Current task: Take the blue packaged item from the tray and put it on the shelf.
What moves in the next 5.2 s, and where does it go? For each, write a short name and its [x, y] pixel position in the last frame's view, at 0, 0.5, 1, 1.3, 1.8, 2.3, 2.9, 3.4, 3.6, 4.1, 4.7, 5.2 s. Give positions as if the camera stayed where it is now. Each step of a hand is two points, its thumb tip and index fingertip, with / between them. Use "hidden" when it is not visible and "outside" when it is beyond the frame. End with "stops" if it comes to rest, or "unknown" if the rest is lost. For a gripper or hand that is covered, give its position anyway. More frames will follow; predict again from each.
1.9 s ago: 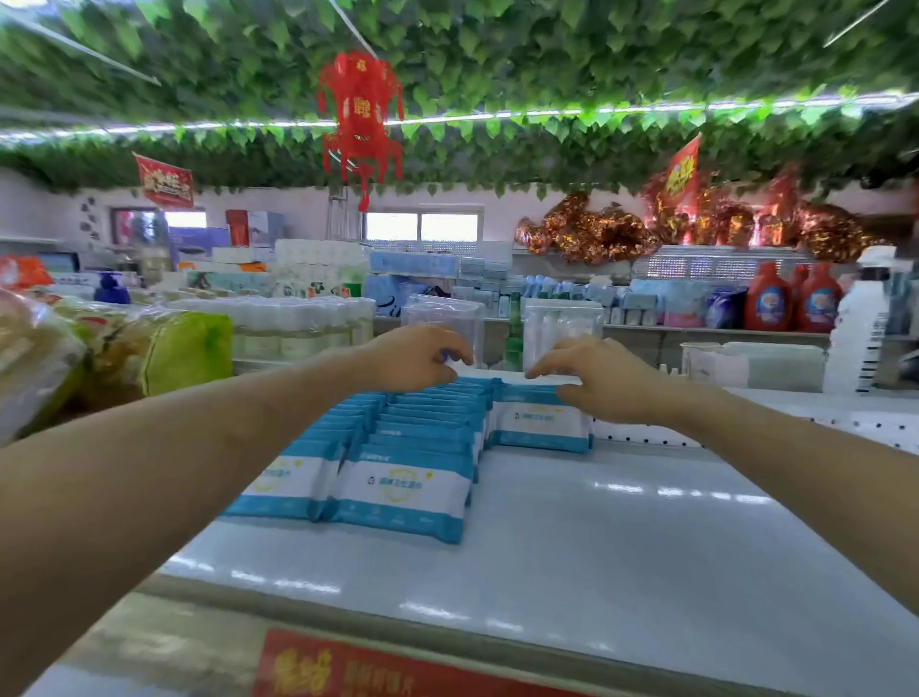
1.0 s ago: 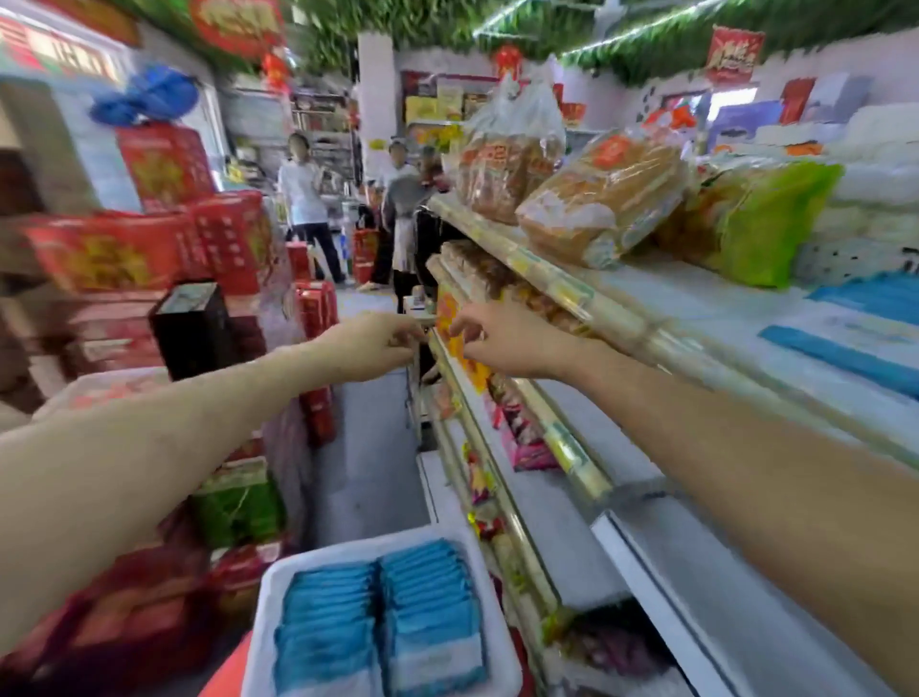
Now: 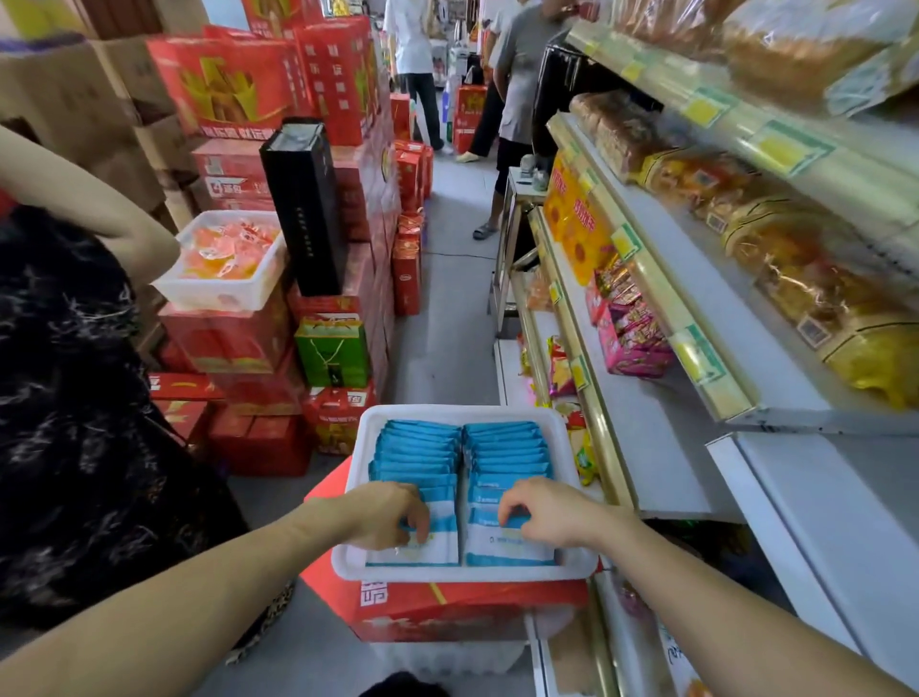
blue and white wipes pack: [415, 536] [412, 536] [441, 361] [518, 162] outside hidden hidden hidden hidden hidden hidden hidden
blue and white wipes pack: [508, 536] [505, 533] [542, 374] [655, 169] outside hidden hidden hidden hidden hidden hidden hidden
left hand: [402, 537]/[421, 537] [390, 537]/[422, 553] [437, 351]/[473, 361] [515, 165]/[560, 168] outside unknown
right hand: [528, 522]/[503, 526] [528, 535]/[494, 551] [563, 366]/[515, 370] [681, 161]/[608, 173] outside unknown

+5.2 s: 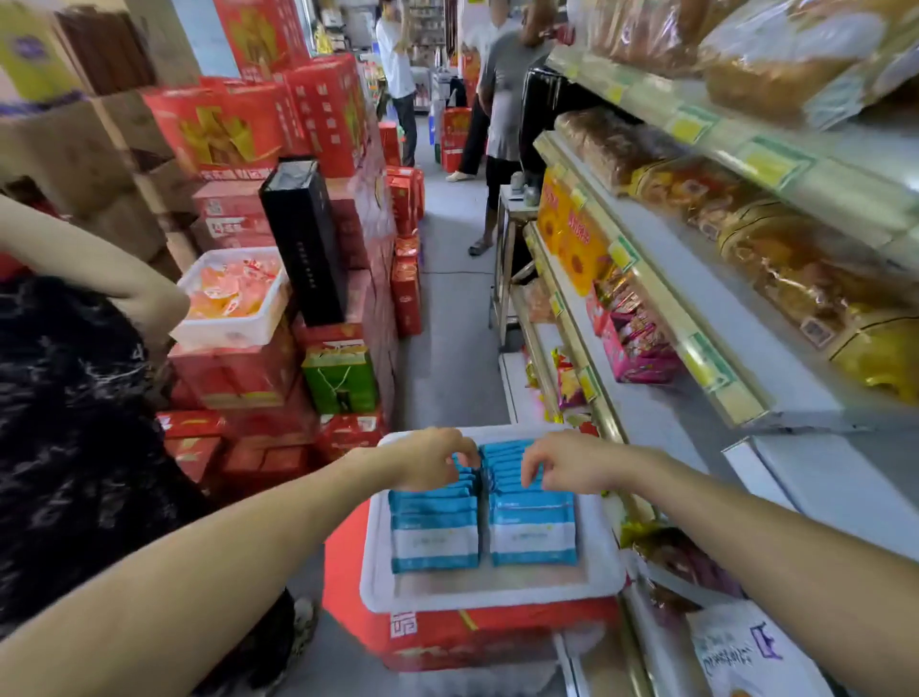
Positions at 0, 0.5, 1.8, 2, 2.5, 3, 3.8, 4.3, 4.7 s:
blue and white wipes pack: [434, 543] [434, 547] [638, 82] outside hidden hidden hidden hidden hidden
blue and white wipes pack: [533, 537] [534, 550] [835, 68] outside hidden hidden hidden hidden hidden
left hand: [447, 472]/[474, 467] [422, 546]/[448, 541] [627, 71]/[666, 83] outside unknown
right hand: [551, 478]/[529, 485] [545, 539]/[523, 545] [872, 55]/[777, 79] outside unknown

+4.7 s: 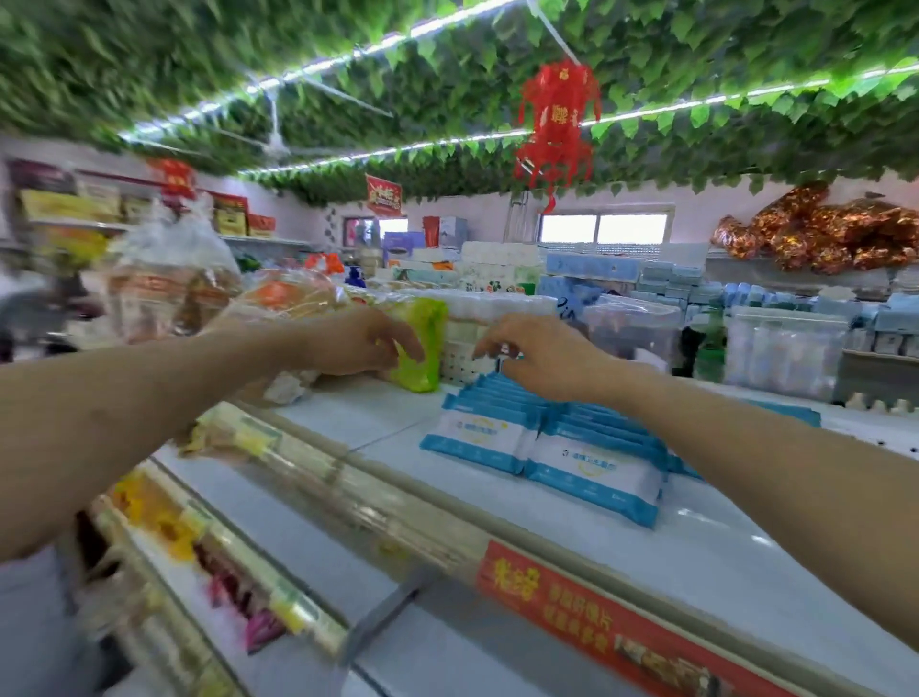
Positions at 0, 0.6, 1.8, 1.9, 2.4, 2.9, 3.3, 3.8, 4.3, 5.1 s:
blue and white wipes pack: hidden outside outside outside outside outside [337, 349] [590, 357] [617, 362] [748, 470]
blue and white wipes pack: hidden outside outside outside outside [148, 506] [456, 355] [783, 456] [741, 463] hidden
left hand: [392, 358]/[421, 361] outside outside outside outside outside/[54, 534] [346, 336]/[373, 337] [588, 347]/[616, 351] [615, 348]/[643, 353] [741, 453]/[778, 466]
right hand: [506, 362]/[477, 356] [123, 696]/outside outside outside outside [208, 475]/[152, 491] [475, 345]/[437, 342] [801, 443]/[753, 426] [757, 457]/[714, 439] outside/[874, 420]

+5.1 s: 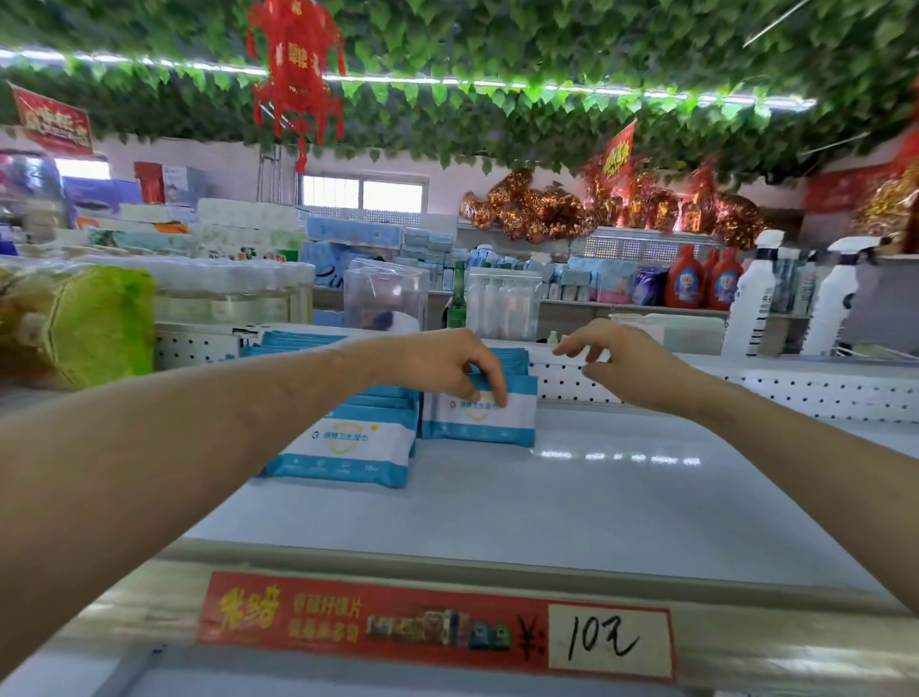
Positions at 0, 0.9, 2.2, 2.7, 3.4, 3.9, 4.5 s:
blue and white wipes pack: hidden hidden hidden hidden hidden outside [203, 371]
blue and white wipes pack: hidden hidden outside outside outside outside [343, 357]
left hand: [476, 396]/[501, 401] outside unknown
right hand: [587, 367]/[556, 351] [143, 355]/[88, 349] outside outside outside outside [380, 336]/[324, 343]

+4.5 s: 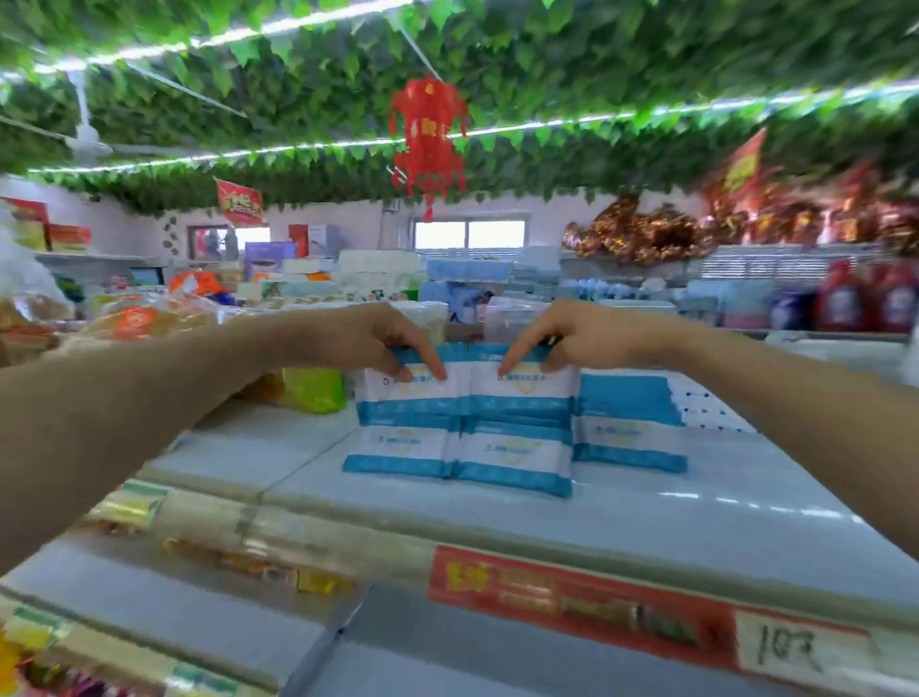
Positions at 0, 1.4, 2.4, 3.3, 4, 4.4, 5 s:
blue and white wipes pack: [414, 392] [629, 399] [632, 459] stops
blue and white wipes pack: [523, 382] [631, 447] hidden hidden hidden hidden hidden
left hand: [410, 375]/[444, 372] [622, 387]/[660, 388] [529, 388]/[556, 384] outside outside outside outside
right hand: [544, 365]/[503, 371] [689, 400]/[657, 376] [624, 359]/[593, 344] outside outside outside outside

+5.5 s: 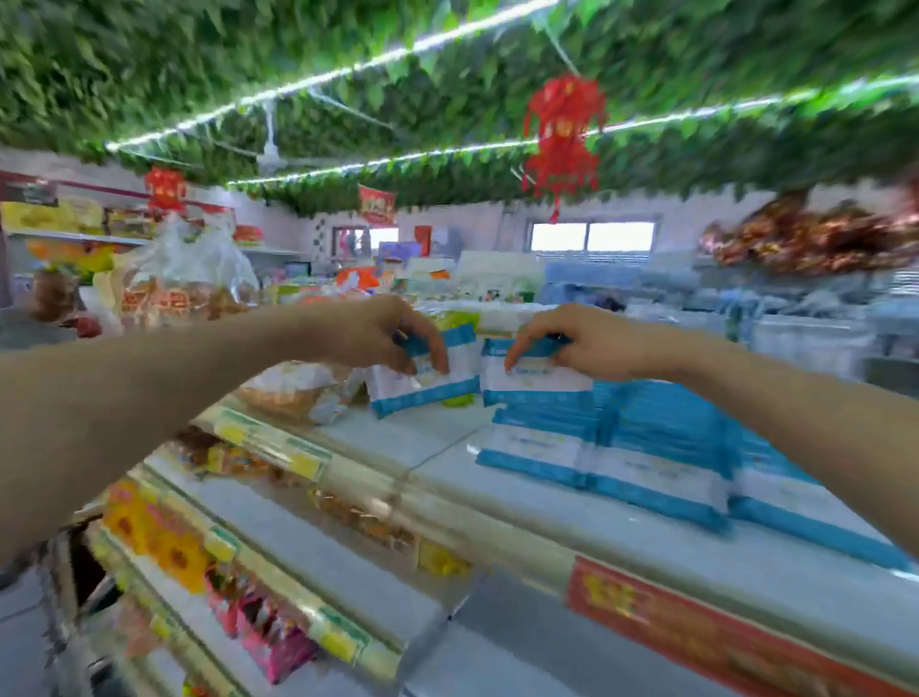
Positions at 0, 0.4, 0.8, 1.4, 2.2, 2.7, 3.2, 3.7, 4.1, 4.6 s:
blue and white wipes pack: [424, 371] [717, 386] [812, 388] [918, 374] outside outside hidden hidden hidden hidden
blue and white wipes pack: [536, 372] [898, 393] outside outside hidden hidden hidden hidden hidden hidden
left hand: [412, 373]/[441, 369] [698, 380]/[728, 384] [787, 382]/[821, 388] [882, 369]/outside outside [733, 380]/[745, 384] [398, 426]/[416, 425] outside outside outside
right hand: [567, 361]/[513, 366] outside/[863, 379] outside/[918, 454] outside outside [910, 402]/[853, 394] [487, 410]/[450, 410] outside outside outside

